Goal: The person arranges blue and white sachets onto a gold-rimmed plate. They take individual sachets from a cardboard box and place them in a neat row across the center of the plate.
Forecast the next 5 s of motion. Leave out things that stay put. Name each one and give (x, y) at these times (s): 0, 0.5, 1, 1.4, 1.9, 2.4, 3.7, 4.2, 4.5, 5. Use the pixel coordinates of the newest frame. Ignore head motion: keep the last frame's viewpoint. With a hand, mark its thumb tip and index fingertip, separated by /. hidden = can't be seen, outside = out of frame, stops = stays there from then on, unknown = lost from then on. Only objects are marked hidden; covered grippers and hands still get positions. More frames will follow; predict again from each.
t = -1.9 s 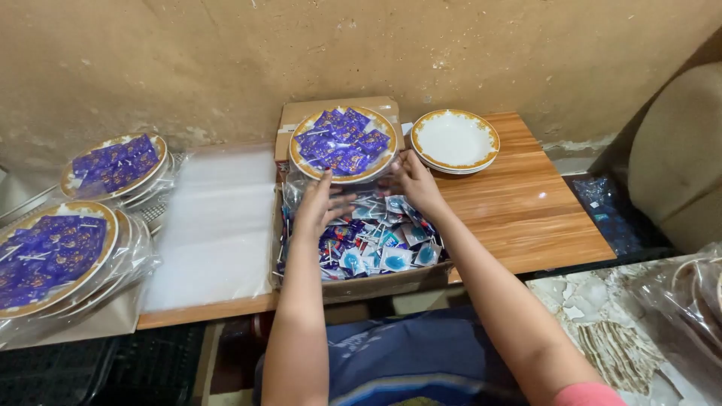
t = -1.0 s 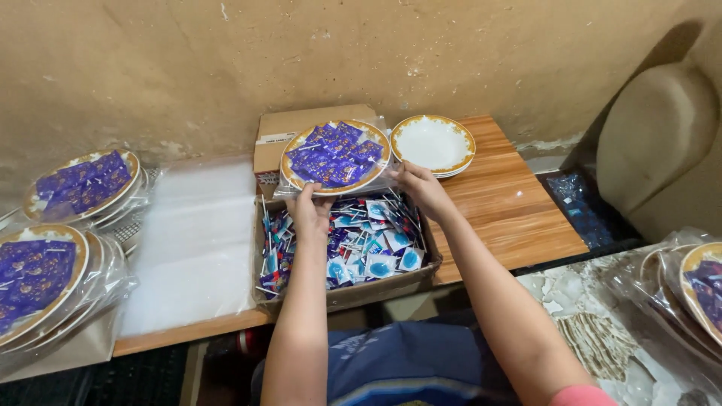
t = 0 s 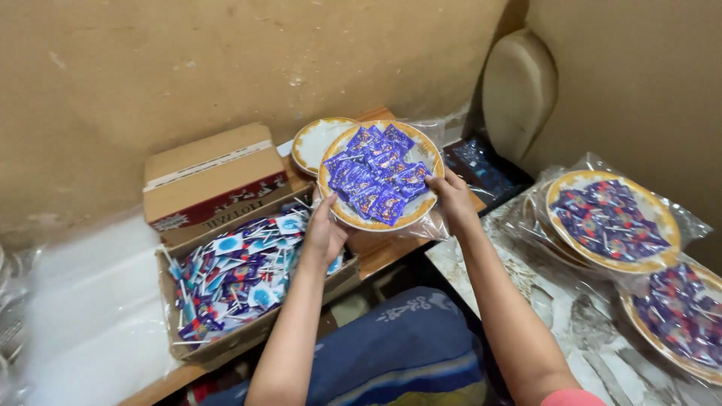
plastic-wrapped plate of purple sachets: (380, 175) (496, 194) (650, 252) outside outside (710, 321) (636, 291) hidden hidden hidden
gold-rimmed white plate: (320, 142) (320, 142) (320, 142) (320, 142) (320, 142) (320, 142) (328, 145) (330, 146) (332, 145) (330, 130)
left hand: (336, 191)/(325, 175) (435, 201)/(431, 170) (572, 239)/(583, 209) (647, 300)/(657, 269) (665, 333)/(658, 302) (648, 325)/(645, 296) (316, 149)/(298, 160) (312, 151)/(304, 163) (316, 147)/(306, 162) (296, 131)/(294, 140)
right hand: (417, 177)/(417, 168) (550, 210)/(559, 195) (721, 291)/outside outside outside outside (348, 152)/(365, 150) (354, 156)/(373, 149) (358, 155)/(377, 146) (355, 138)/(374, 131)

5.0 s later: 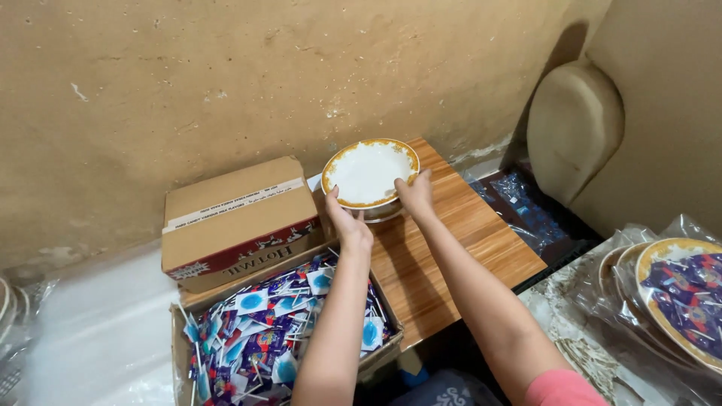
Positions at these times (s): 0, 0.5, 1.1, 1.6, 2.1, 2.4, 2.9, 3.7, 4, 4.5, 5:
gold-rimmed white plate: (370, 173) (273, 212) (236, 227) (230, 231) stops
clear plastic bag: (99, 327) (99, 327) (99, 327) (90, 381) (58, 341) (181, 255) (239, 255) (243, 246) (232, 238) (91, 293) (121, 277)
left hand: (336, 180)/(331, 185) (193, 237)/(194, 234) (157, 356)/(111, 369) (121, 367)/(117, 370) (132, 295)/(145, 282) (228, 293)/(229, 263) (248, 328)/(238, 268) (186, 286)/(158, 276) (176, 283)/(169, 274) (90, 316)/(86, 324) (174, 282)/(172, 282)
right hand: (397, 181)/(418, 173) (318, 206)/(330, 186) (295, 214)/(306, 212) (300, 232)/(301, 229) (275, 244)/(266, 247) (241, 280)/(255, 232) (317, 226)/(309, 216) (319, 223)/(316, 218) (330, 208)/(319, 202) (284, 247)/(291, 227) (262, 245)/(280, 225)

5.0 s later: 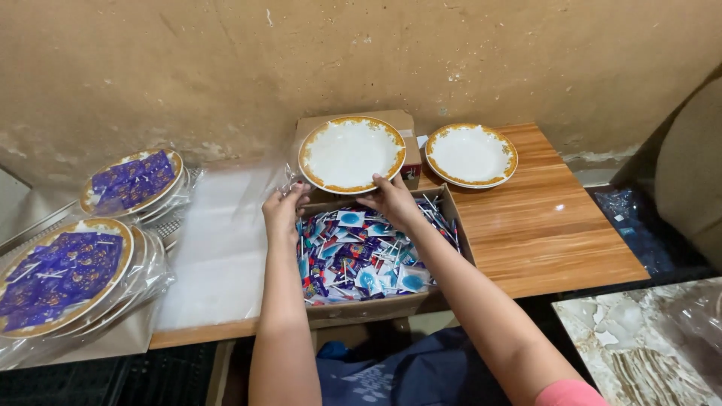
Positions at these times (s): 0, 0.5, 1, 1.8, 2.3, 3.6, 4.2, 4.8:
gold-rimmed white plate: (352, 155) (390, 160) (371, 211) (374, 211) (373, 193) (368, 157) stops
clear plastic bag: (271, 167) (276, 169) (304, 165) (293, 185) (327, 136) (335, 108) stops
left hand: (301, 185)/(298, 186) (291, 178)/(287, 186) (312, 177)/(304, 179) (323, 204)/(324, 194) (330, 177)/(315, 168) (325, 180)/(313, 163) (300, 189)/(294, 177) (303, 189)/(297, 176)
right hand: (375, 174)/(389, 164) (444, 156)/(436, 158) (406, 176)/(402, 180) (411, 174)/(401, 160) (417, 167)/(411, 148) (410, 164)/(412, 161) (431, 170)/(427, 160) (422, 182)/(420, 166)

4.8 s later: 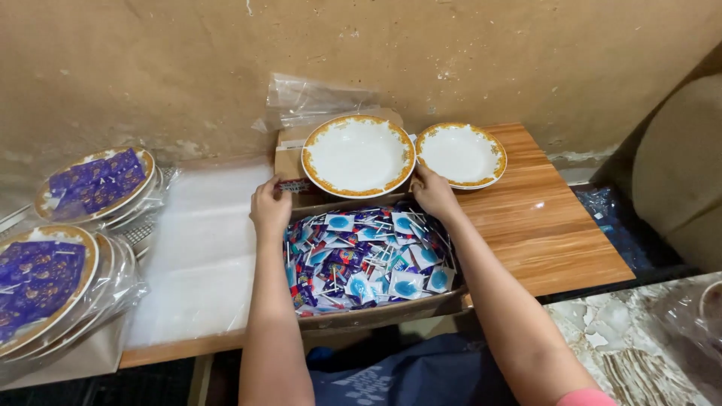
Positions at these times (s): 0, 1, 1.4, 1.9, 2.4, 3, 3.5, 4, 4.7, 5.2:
blue and white lollipop sachet: hidden hidden hidden hidden (352, 229) (357, 221) (343, 191) (354, 180) (342, 159) (344, 146)
blue and white lollipop sachet: hidden hidden hidden (400, 228) (402, 224) (395, 192) (396, 181) (379, 175) (363, 157) (363, 147)
left hand: (286, 192)/(279, 178) (295, 209)/(294, 199) (311, 245)/(313, 232) (332, 243)/(336, 244) (334, 243)/(340, 236) (329, 221)/(332, 221) (330, 196)/(330, 195) (347, 186)/(345, 185) (353, 177)/(349, 175) (361, 178)/(353, 163)
right hand: (412, 184)/(409, 168) (414, 194)/(413, 186) (402, 256)/(397, 227) (406, 232)/(406, 223) (394, 226)/(391, 215) (396, 212)/(398, 210) (403, 187)/(414, 182) (391, 188)/(390, 182) (382, 174)/(380, 171) (375, 171)/(374, 167)

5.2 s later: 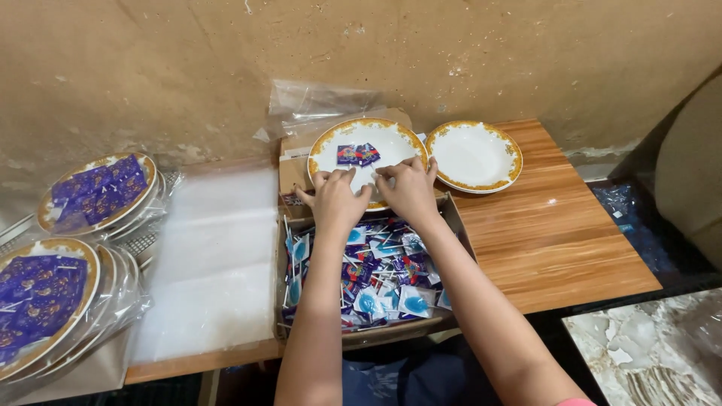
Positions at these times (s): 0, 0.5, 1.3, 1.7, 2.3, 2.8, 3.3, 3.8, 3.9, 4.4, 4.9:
blue and white lollipop sachet: hidden hidden hidden (353, 250) (340, 231) (334, 209) (343, 206) (343, 202) (341, 200) (337, 187) (329, 169)
blue and white lollipop sachet: hidden hidden hidden (398, 247) (396, 233) (402, 195) (399, 198) (394, 197) (393, 196) (397, 166) (399, 159)
left hand: (364, 188)/(356, 172) (341, 183)/(343, 176) (347, 262)/(349, 239) (351, 264)/(351, 246) (340, 245)/(334, 228) (327, 213)/(329, 207) (334, 219)/(327, 222) (327, 219)/(326, 217) (323, 215)/(322, 215) (323, 193)/(322, 191) (326, 180)/(323, 183)
right hand: (380, 179)/(378, 174) (390, 182)/(386, 173) (419, 226)/(421, 222) (411, 248)/(418, 239) (418, 213)/(418, 204) (421, 207)/(437, 206) (418, 211)/(427, 205) (424, 207)/(426, 201) (425, 202)/(426, 197) (418, 185)/(423, 184) (416, 175)/(417, 171)

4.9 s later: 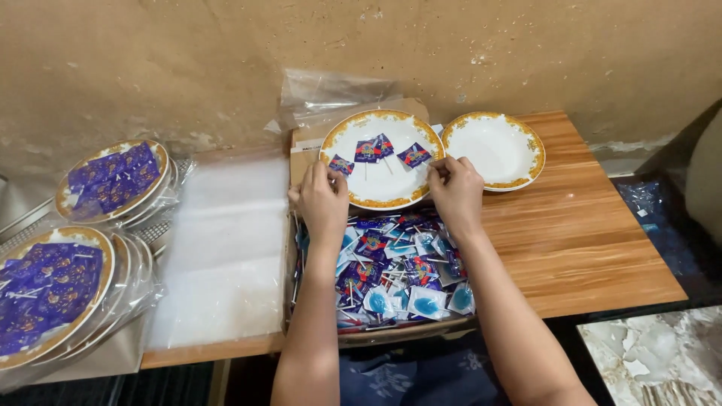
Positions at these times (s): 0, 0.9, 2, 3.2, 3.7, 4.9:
blue and white lollipop sachet: (341, 166) (352, 154) (357, 153) (361, 164) stops
blue and white lollipop sachet: (414, 156) (406, 153) (400, 143) (402, 153) stops
blue and white lollipop sachet: hidden hidden hidden hidden (348, 248) (343, 230)
left hand: (338, 176)/(335, 180) (344, 182)/(349, 173) (359, 178)/(363, 175) (351, 253)/(354, 247) (345, 273)/(343, 240) (344, 242)/(339, 211)
right hand: (432, 172)/(433, 168) (421, 171)/(416, 170) (390, 179)/(387, 168) (434, 231)/(429, 223) (427, 277)/(422, 241) (413, 261)/(419, 251)

